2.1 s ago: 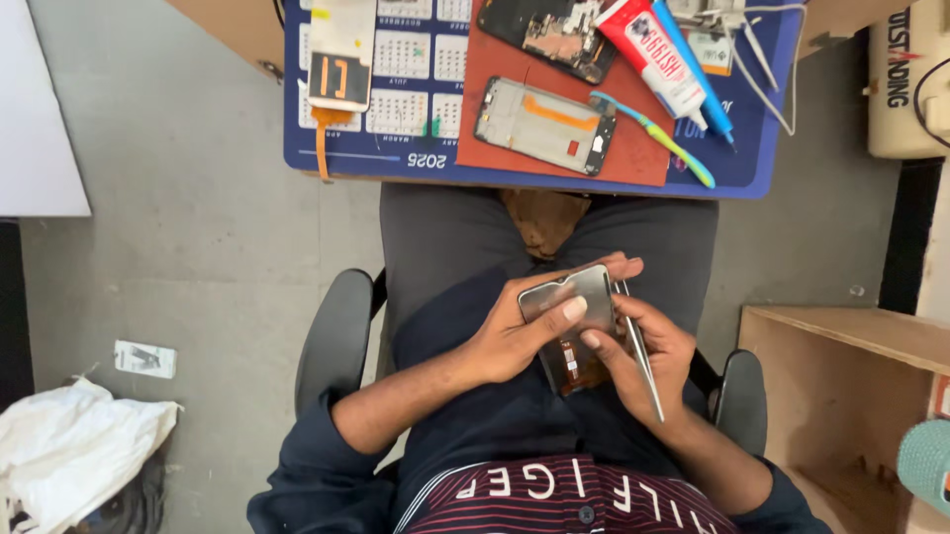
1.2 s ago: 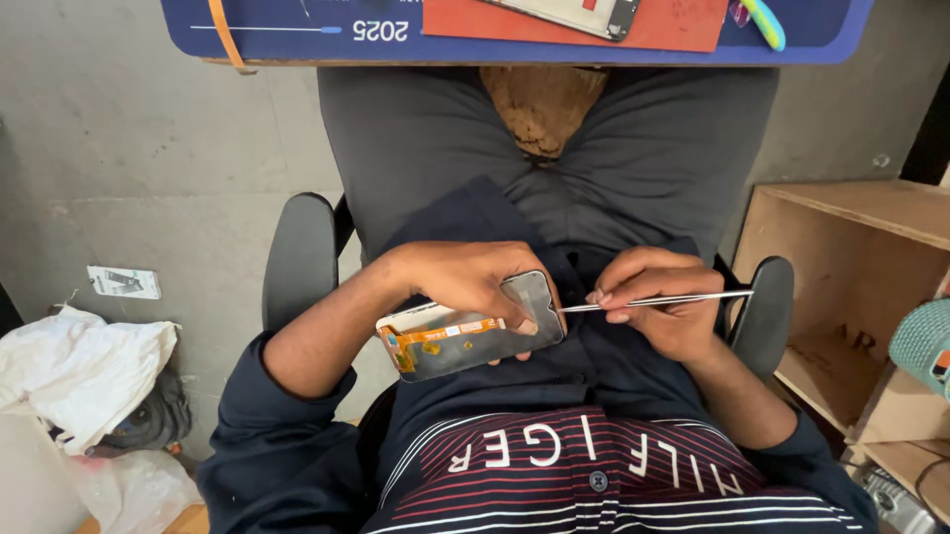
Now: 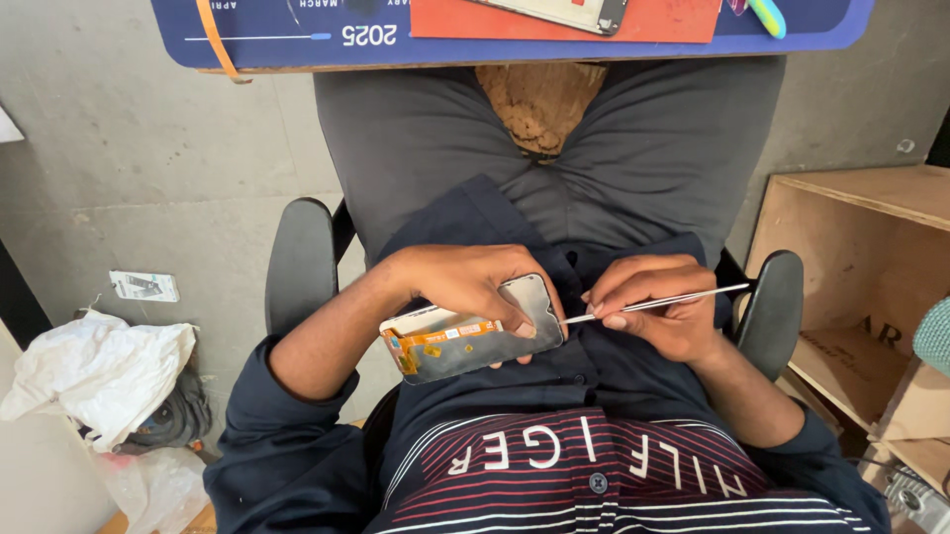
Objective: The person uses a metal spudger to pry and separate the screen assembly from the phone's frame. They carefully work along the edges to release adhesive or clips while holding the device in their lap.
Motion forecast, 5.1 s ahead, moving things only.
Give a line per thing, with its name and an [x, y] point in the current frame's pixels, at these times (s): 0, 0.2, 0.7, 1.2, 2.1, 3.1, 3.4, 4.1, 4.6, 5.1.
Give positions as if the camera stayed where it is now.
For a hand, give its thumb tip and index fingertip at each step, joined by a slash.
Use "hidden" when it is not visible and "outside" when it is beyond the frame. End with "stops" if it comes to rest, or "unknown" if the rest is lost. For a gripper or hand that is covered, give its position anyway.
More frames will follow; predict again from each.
phone screen assembly with orange flex cable: [473, 331] [468, 338] [448, 352] [434, 356] [412, 386] [401, 397] [395, 396] [378, 396] [369, 392] [361, 384]
metal tweezers: [658, 303] [648, 313] [620, 335] [604, 338] [568, 373] [546, 389] [540, 392] [527, 393] [523, 386] [514, 368]
left hand: [527, 339]/[557, 335] [521, 347]/[551, 342] [491, 357]/[520, 355] [478, 360]/[501, 359] [452, 395]/[475, 392] [440, 405]/[462, 401] [433, 404]/[456, 399] [416, 405]/[439, 403] [406, 401]/[432, 399] [402, 394]/[428, 391]
right hand: [602, 313]/[600, 302] [593, 325]/[591, 314] [570, 344]/[569, 335] [556, 352]/[552, 343] [524, 386]/[524, 377] [505, 400]/[503, 392] [498, 400]/[498, 393] [483, 400]/[483, 396] [477, 392]/[477, 386] [468, 371]/[467, 364]

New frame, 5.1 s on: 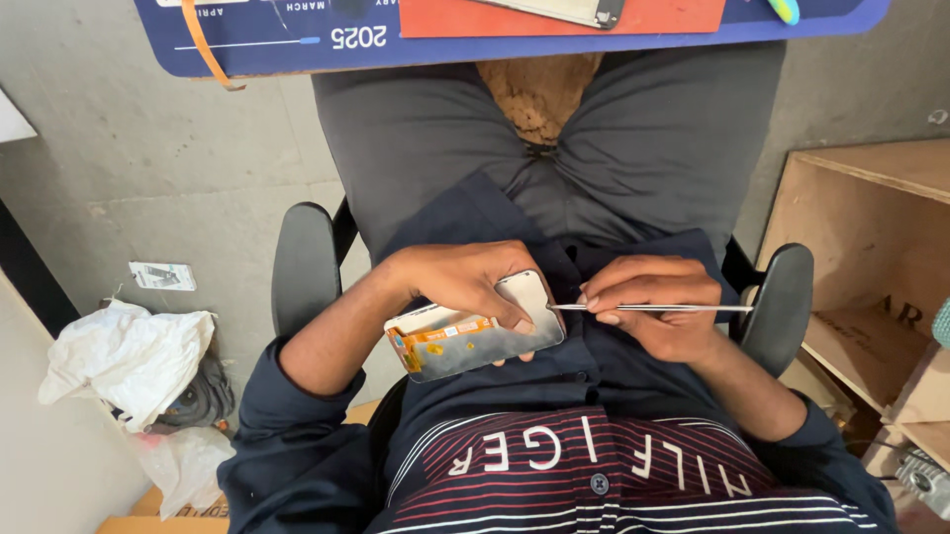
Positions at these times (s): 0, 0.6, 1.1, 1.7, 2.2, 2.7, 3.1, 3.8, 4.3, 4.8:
phone screen assembly with orange flex cable: [477, 328] [432, 325] [393, 329] [398, 353] [410, 363] [494, 388] [512, 361] [519, 361] [488, 390] [511, 382]
metal tweezers: [653, 309] [610, 301] [567, 294] [553, 329] [567, 339] hidden hidden [587, 349] [539, 368] [599, 330]
left hand: [527, 337]/[546, 336] [481, 331]/[504, 333] [441, 337]/[465, 339] [439, 363]/[465, 359] [452, 375]/[473, 368] [497, 409]/[512, 385] [495, 358]/[489, 343] [473, 338]/[476, 336] [493, 322]/[481, 336] [486, 364]/[501, 357]
right hand: [595, 313]/[596, 305] [553, 307]/[551, 298] [514, 298]/[512, 287] [503, 331]/[501, 321] [517, 341]/[515, 333] [554, 330]/[552, 317] [532, 347]/[539, 336] [538, 351]/[539, 340] [509, 377]/[521, 372] [570, 338]/[559, 327]

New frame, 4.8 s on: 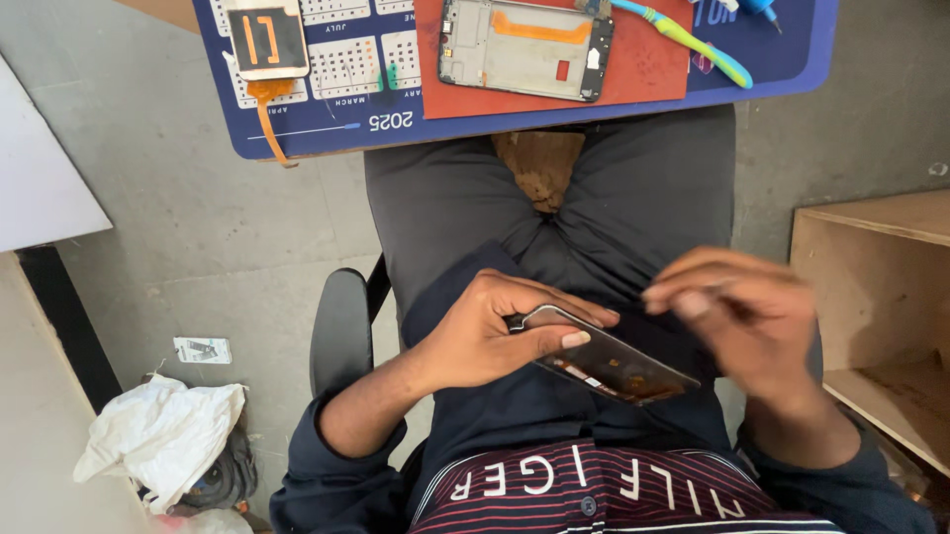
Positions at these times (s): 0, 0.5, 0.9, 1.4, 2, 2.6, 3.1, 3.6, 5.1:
phone screen assembly with orange flex cable: [609, 359] [603, 367] [598, 371] [596, 375] [611, 372] [610, 376] [592, 343] [571, 332] [579, 307]
metal tweezers: [712, 289] [747, 322] [701, 329] [697, 329] [714, 314] [725, 370] [703, 386] [679, 394] [670, 404]
left hand: [577, 339]/[593, 332] [580, 347]/[608, 332] [581, 350]/[597, 337] [580, 355]/[593, 346] [586, 349]/[599, 342] [578, 346]/[587, 342] [581, 334]/[590, 324] [575, 321]/[589, 303] [540, 317]/[577, 292]
right hand: [677, 301]/[659, 295] [670, 320]/[674, 303] [613, 331]/[617, 315] [605, 330]/[606, 312] [620, 329]/[621, 311] [620, 348]/[624, 333] [606, 359]/[619, 333] [587, 365]/[595, 336] [574, 373]/[580, 348]

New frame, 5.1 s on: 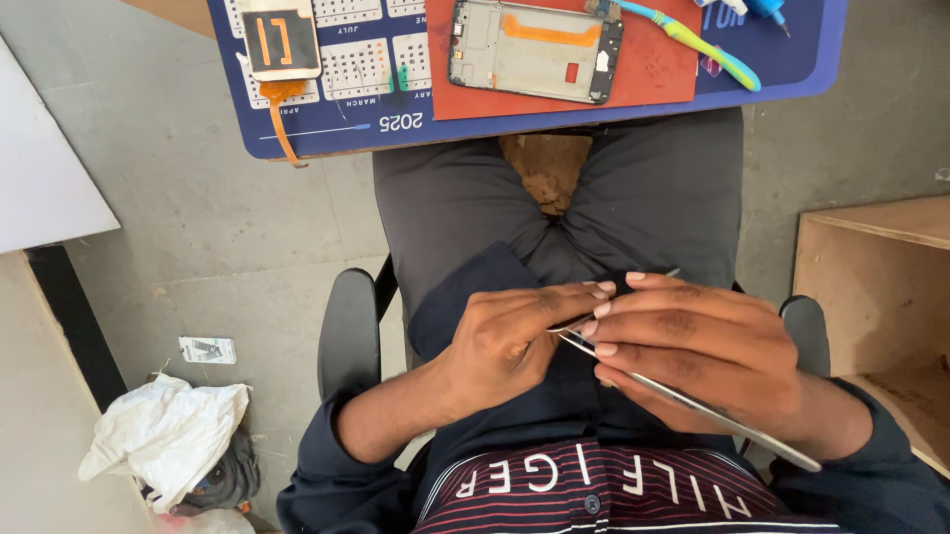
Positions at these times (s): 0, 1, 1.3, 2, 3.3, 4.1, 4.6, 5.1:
phone screen assembly with orange flex cable: [597, 309] [587, 291] [672, 408] [627, 333] [588, 326] [585, 328] [590, 332] [591, 334]
metal tweezers: [689, 402] [710, 379] [838, 261] [749, 283] [666, 395] [656, 410] [672, 392] [680, 345]
left hand: [558, 318]/[596, 294] [566, 316]/[581, 284] [575, 433]/[582, 430] [563, 337]/[655, 307] [580, 289]/[623, 272] [581, 292]/[620, 269] [592, 294]/[627, 270] [590, 298]/[632, 281]
right hand: [594, 372]/[601, 347] [648, 338]/[664, 321] [832, 281]/[822, 242] [692, 249]/[689, 242] [609, 391]/[605, 365] [599, 386]/[607, 371] [606, 380]/[605, 370] [610, 355]/[613, 343]

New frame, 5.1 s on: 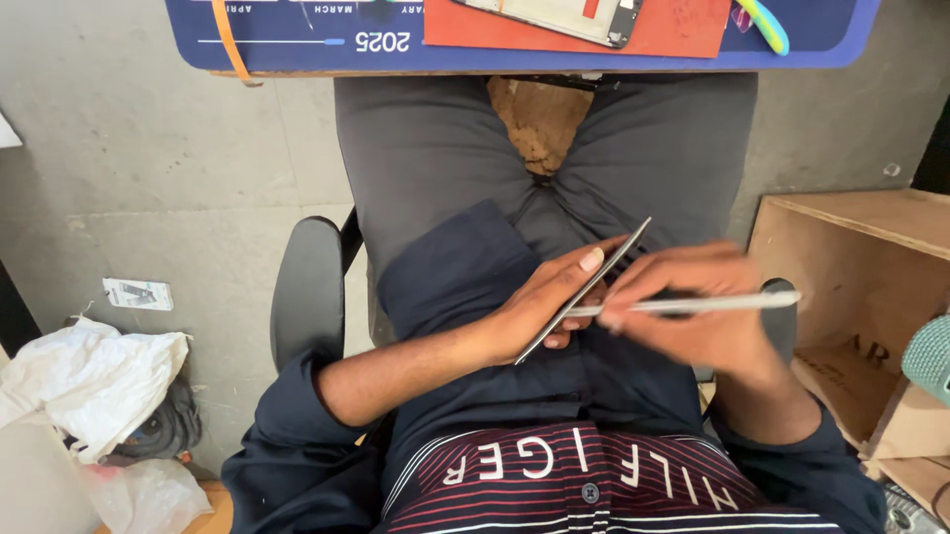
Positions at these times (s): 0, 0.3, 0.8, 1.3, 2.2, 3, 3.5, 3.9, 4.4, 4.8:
phone screen assembly with orange flex cable: [583, 291] [582, 291] [578, 296] [578, 298] [573, 302] [567, 301] [569, 303] [568, 304] [572, 303] [577, 304]
metal tweezers: [683, 306] [668, 300] [695, 274] [677, 287] [670, 300] [756, 242] [747, 245] [752, 239] [726, 257] [735, 268]
left hand: [591, 252]/[629, 238] [588, 254]/[631, 247] [590, 257]/[633, 254] [589, 259]/[629, 252] [581, 263]/[613, 289] [578, 259]/[600, 293] [581, 261]/[599, 299] [581, 261]/[594, 304] [585, 260]/[592, 308] [589, 263]/[628, 278]
right hand: [606, 313]/[612, 300] [605, 302]/[606, 292] [614, 282]/[618, 283] [608, 282]/[619, 294] [614, 290]/[622, 296] [680, 227]/[686, 245] [668, 234]/[677, 253] [675, 227]/[681, 247] [660, 240]/[666, 256] [662, 250]/[671, 267]

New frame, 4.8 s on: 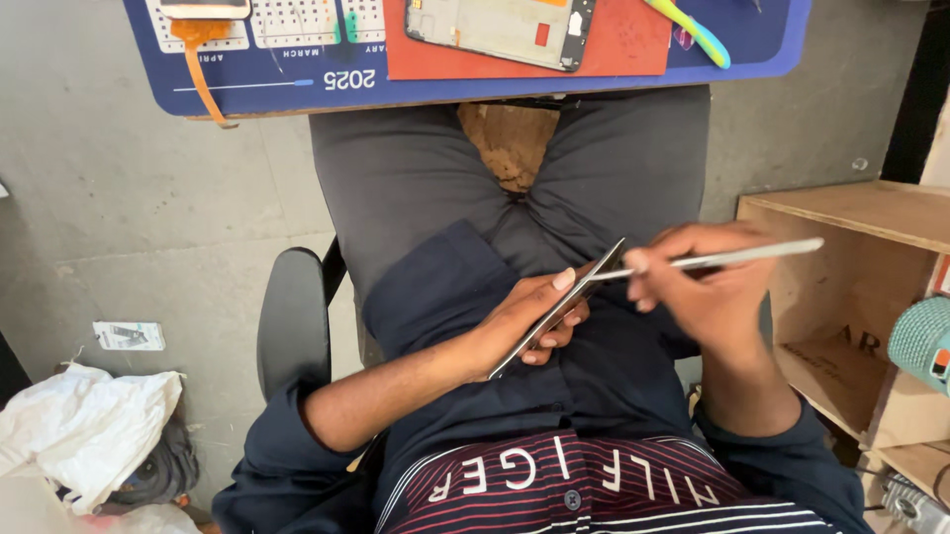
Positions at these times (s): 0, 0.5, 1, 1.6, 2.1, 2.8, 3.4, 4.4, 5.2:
phone screen assembly with orange flex cable: [558, 309] [555, 311] [554, 312] [557, 315] [559, 318] [558, 320] [562, 342] [593, 355] [581, 364]
metal tweezers: [705, 261] [702, 283] [684, 332] [689, 334] [691, 333] [687, 339] [657, 299] [719, 361] [691, 355]
left hand: [566, 267]/[607, 280] [559, 274]/[602, 273] [559, 275]/[599, 283] [562, 278]/[602, 284] [570, 287]/[600, 260] [569, 288]/[601, 262] [584, 363]/[580, 353] [585, 367]/[622, 334] [577, 370]/[605, 345]
right hand: [633, 248]/[644, 264] [633, 261]/[642, 275] [625, 289]/[640, 294] [625, 293]/[641, 300] [628, 300]/[641, 310] [627, 301]/[643, 313] [608, 312]/[618, 282] [651, 355]/[655, 339] [631, 363]/[628, 344]

